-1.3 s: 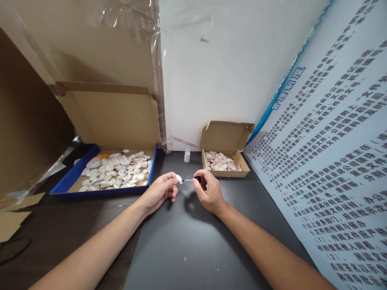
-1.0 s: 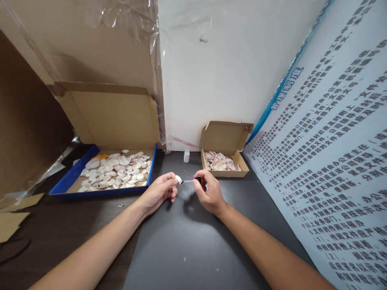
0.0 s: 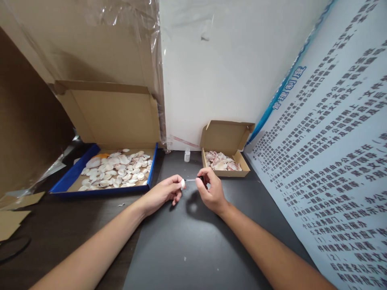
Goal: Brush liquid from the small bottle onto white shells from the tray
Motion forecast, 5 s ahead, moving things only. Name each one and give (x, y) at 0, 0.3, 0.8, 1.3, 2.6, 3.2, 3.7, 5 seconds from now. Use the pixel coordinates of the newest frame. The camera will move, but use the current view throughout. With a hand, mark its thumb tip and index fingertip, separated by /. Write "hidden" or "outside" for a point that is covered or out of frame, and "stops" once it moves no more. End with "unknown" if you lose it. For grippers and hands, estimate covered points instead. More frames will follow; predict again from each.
small white shell: (183, 184) (183, 184) (183, 183) (182, 178) (181, 177) (182, 178) (182, 178) (180, 176)
left hand: (185, 183)/(183, 188) (186, 184)/(183, 187) (185, 183)/(182, 187) (185, 179)/(182, 180) stops

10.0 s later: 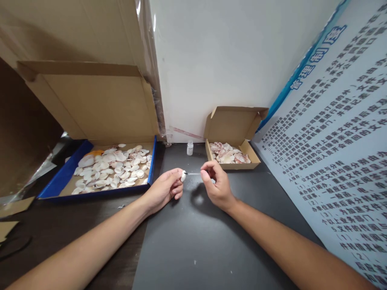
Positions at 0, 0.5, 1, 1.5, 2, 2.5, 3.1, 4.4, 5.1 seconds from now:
left hand: (185, 171)/(180, 180) (185, 175)/(181, 178) (188, 176)/(183, 180) (189, 176)/(184, 180) (187, 179)/(182, 180) stops

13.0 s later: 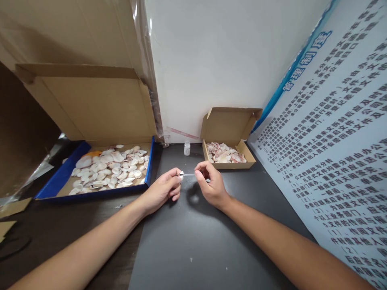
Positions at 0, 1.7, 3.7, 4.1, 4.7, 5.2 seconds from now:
left hand: (184, 177)/(180, 180) (106, 180)/(98, 191) unknown

